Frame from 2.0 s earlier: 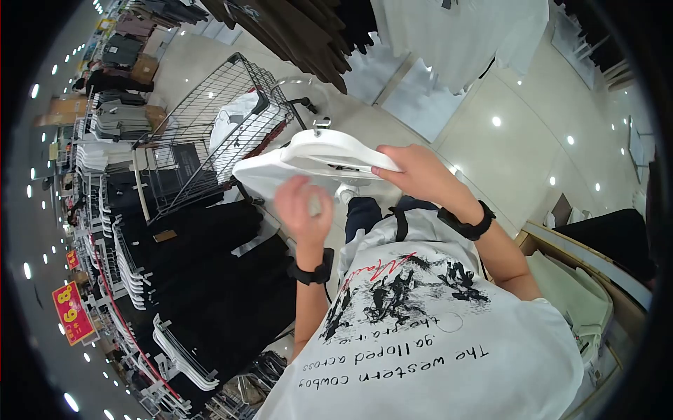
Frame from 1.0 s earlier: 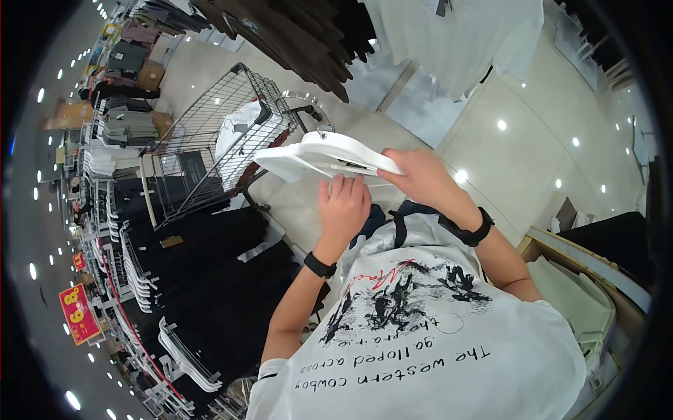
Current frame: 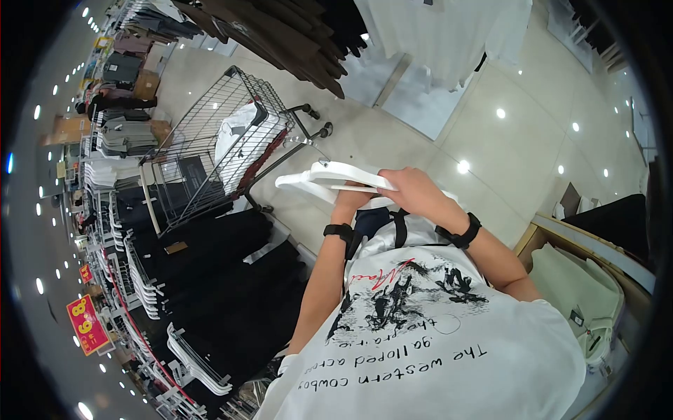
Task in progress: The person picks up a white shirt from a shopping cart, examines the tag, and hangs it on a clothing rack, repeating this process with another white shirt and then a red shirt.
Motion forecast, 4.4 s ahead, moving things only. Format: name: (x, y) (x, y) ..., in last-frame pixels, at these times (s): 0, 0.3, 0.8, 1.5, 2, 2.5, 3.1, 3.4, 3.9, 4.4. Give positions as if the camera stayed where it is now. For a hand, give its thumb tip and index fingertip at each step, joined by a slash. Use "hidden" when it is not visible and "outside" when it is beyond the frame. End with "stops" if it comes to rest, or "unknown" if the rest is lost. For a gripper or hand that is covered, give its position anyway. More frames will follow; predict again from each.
white T-shirt on white hanger: (336, 183) (339, 183) (355, 169) (358, 156) (335, 156) (298, 158) (232, 159) (231, 160) (241, 169) (268, 173)
left hand: (376, 189)/(373, 179) (388, 199)/(383, 187) (389, 195)/(378, 183) (357, 186)/(353, 172) (333, 167)/(338, 164) (302, 164)/(308, 160) (218, 176)/(235, 173) (226, 178)/(237, 177) (248, 188)/(251, 188) (279, 190)/(284, 180)
right hand: (380, 190)/(381, 182) (384, 190)/(384, 183) (397, 177)/(398, 168) (406, 168)/(406, 161) (386, 172)/(384, 162) (345, 173)/(346, 163) (265, 167)/(270, 160) (253, 167)/(260, 161) (256, 173)/(263, 168) (290, 183)/(296, 175)

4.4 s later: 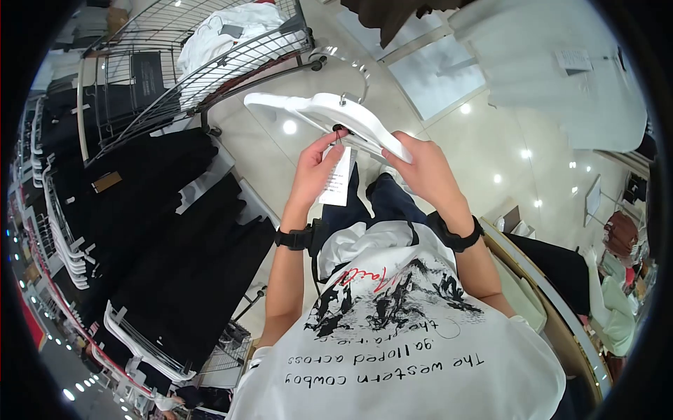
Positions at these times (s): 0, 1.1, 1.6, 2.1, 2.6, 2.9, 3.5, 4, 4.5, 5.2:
white T-shirt on white hanger: (334, 118) (404, 153) (400, 160) (393, 181) (393, 184) (382, 169) (395, 172) (483, 177) (581, 123) (590, 63)
left hand: (342, 148)/(347, 134) (441, 198)/(434, 185) (421, 187)/(423, 190) (411, 199)/(411, 195) (414, 218)/(385, 193) (377, 205)/(370, 173) (380, 149)/(385, 141) (518, 145)/(525, 139) unknown
right hand: (386, 154)/(391, 144) (488, 226)/(486, 216) (478, 219)/(479, 208) (465, 225)/(464, 214) (452, 218)/(452, 208) (436, 204)/(437, 195) (445, 228)/(449, 215) (530, 245)/(541, 252) (617, 192)/(616, 197) (634, 117)/(631, 122)

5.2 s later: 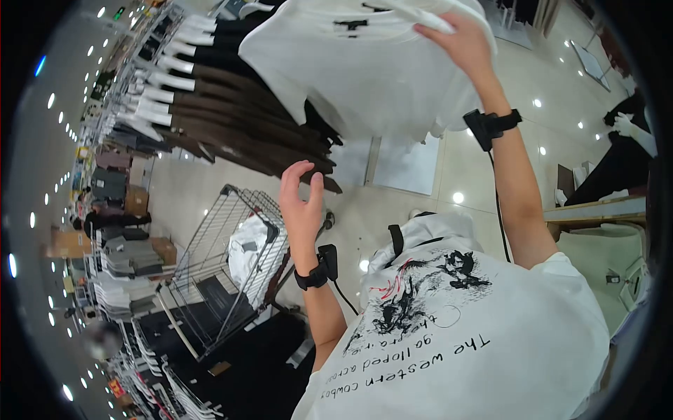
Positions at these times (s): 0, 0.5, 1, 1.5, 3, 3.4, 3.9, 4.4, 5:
white T-shirt on white hanger: (368, 68) (369, 126) stops
white T-shirt on white hanger: (250, 255) (250, 255) (250, 255) (250, 255) (246, 266) (183, 233) (218, 191) (350, 231) (391, 288)
left hand: (317, 175)/(311, 165) (310, 324)/(306, 319) (286, 347)/(284, 343) (227, 318)/(225, 317) (231, 301)/(233, 303) (229, 287)/(231, 291) (229, 283)/(233, 288) (265, 260)/(259, 253) (362, 316)/(365, 305)
right hand: (416, 29)/(435, 25) (374, 81)/(391, 68) (242, 250)/(243, 239) (236, 249)/(239, 242) (250, 259)/(255, 248) (185, 218)/(185, 211) (255, 153)/(284, 127) (397, 234)/(402, 220) (435, 304)/(441, 297)

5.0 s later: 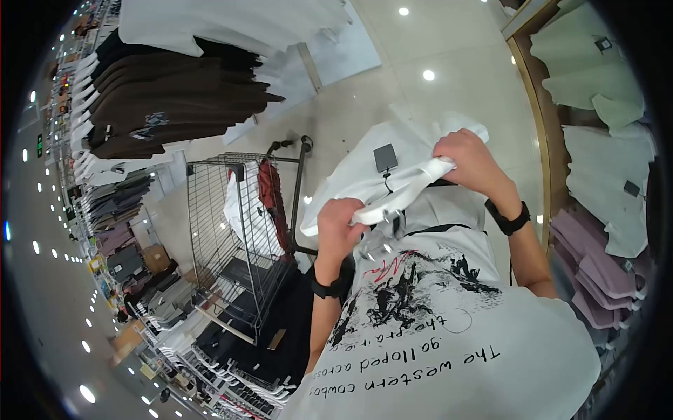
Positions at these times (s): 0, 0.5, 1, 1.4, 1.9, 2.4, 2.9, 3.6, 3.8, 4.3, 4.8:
white T-shirt on white hanger: (384, 176) (379, 218) (324, 246) (276, 258) (262, 248) (277, 215) (255, 230) (200, 242) (185, 244) (171, 253) (175, 255)
left hand: (364, 221)/(361, 208) (379, 259)/(370, 247) (298, 275)/(289, 277) (225, 278)/(232, 279) (262, 278)/(244, 259) (309, 248)/(270, 242) (277, 264)/(264, 265) (215, 273)/(203, 271) (201, 276)/(188, 273) (183, 277)/(171, 276) (186, 276)/(174, 275)
right hand: (438, 172)/(440, 161) (404, 176)/(394, 153) (358, 235)/(341, 233) (275, 231)/(271, 223) (271, 238)/(256, 227) (317, 221)/(303, 208) (286, 275)/(274, 239) (220, 249)/(212, 242) (201, 247)/(195, 236) (176, 259)/(172, 252) (178, 272)/(174, 269)

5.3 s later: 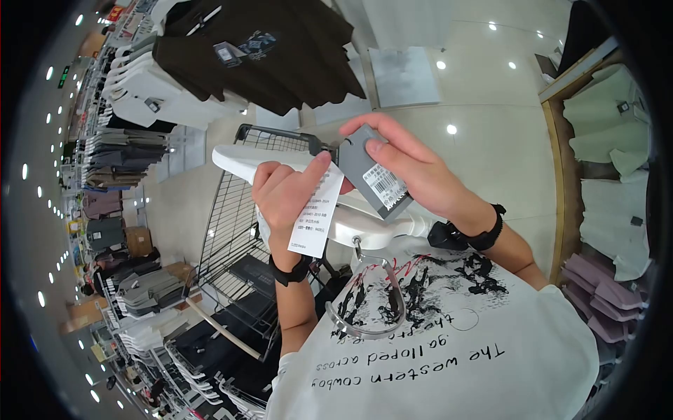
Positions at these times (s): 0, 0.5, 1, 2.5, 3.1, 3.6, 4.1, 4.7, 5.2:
white T-shirt on white hanger: (279, 163) (535, 117) (597, 153) (525, 229) (481, 194) (362, 190) (419, 139) (532, 161) (550, 170)
left hand: (330, 179)/(324, 150) (529, 168)/(543, 138) (581, 196)/(592, 171) (519, 199)/(517, 203) (419, 182)/(381, 161) (356, 197)/(328, 183) (395, 206)/(391, 196) (415, 230)/(411, 220) (401, 219)/(394, 216)
right hand: (373, 143)/(344, 132) (583, 158)/(567, 129) (624, 182)/(601, 159) (562, 232)/(541, 213) (520, 183)/(516, 168) (430, 187)/(417, 168) (642, 146)/(600, 107) unknown

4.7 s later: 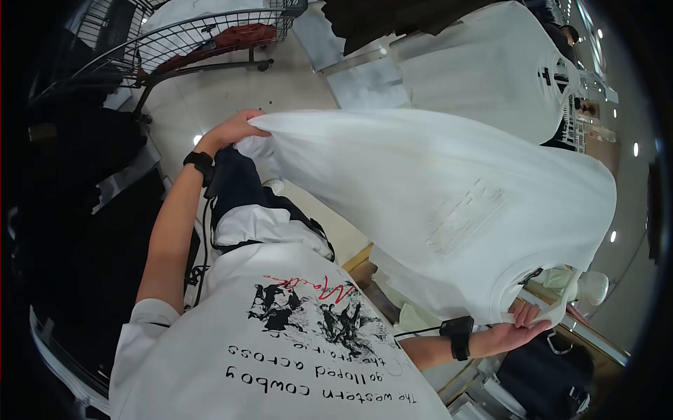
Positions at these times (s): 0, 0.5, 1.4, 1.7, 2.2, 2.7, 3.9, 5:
white T-shirt on white hanger: (463, 199) (469, 221) (459, 139) (456, 160) (474, 214) (457, 105) (370, 41) outside
left hand: (268, 135)/(274, 127) (275, 112)/(269, 105) (347, 142)/(358, 180) (311, 103)/(355, 110) (331, 64)/(329, 56) (319, 4)/outside (328, 7)/(346, 22) outside
right hand: (549, 321)/(545, 300) (542, 333)/(536, 320) (572, 283)/(569, 251) (551, 318)/(551, 283) (528, 329)/(529, 306) (563, 255)/(545, 246) (558, 179)/(531, 168) (514, 76)/(500, 79)

